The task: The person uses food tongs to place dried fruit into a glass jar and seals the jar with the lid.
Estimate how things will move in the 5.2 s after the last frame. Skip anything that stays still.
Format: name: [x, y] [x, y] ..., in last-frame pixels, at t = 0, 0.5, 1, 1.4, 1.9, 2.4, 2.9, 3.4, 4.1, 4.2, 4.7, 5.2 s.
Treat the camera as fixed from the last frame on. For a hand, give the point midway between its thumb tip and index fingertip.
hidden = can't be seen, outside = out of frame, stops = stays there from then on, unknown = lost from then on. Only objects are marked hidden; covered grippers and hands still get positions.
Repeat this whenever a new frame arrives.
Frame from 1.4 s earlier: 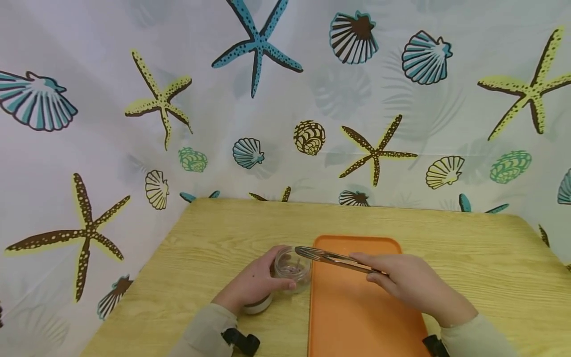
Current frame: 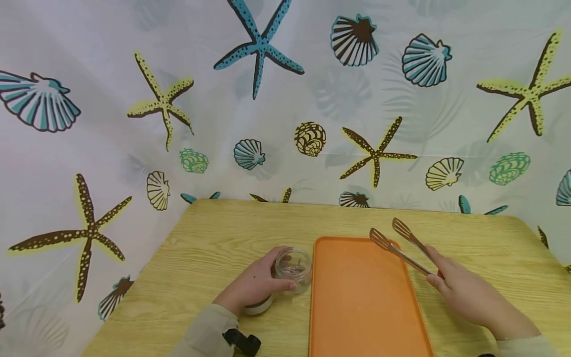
metal food tongs: [418, 256] [457, 270] [454, 273] [458, 277] stops
white round jar lid: [258, 304] [258, 304] [258, 304] [258, 304] [258, 304] [258, 304] [257, 299] [257, 290] [269, 269] [272, 268] [285, 267] [285, 266]
left hand: [280, 254] [280, 255] [281, 254] [280, 254] [280, 254] [260, 264] [243, 289] [245, 278] [260, 255] [264, 254] [273, 246] [273, 244]
right hand: [395, 253] [427, 261] [406, 255] [340, 252] [288, 253] [280, 255] [280, 258] [279, 263] [277, 258] stops

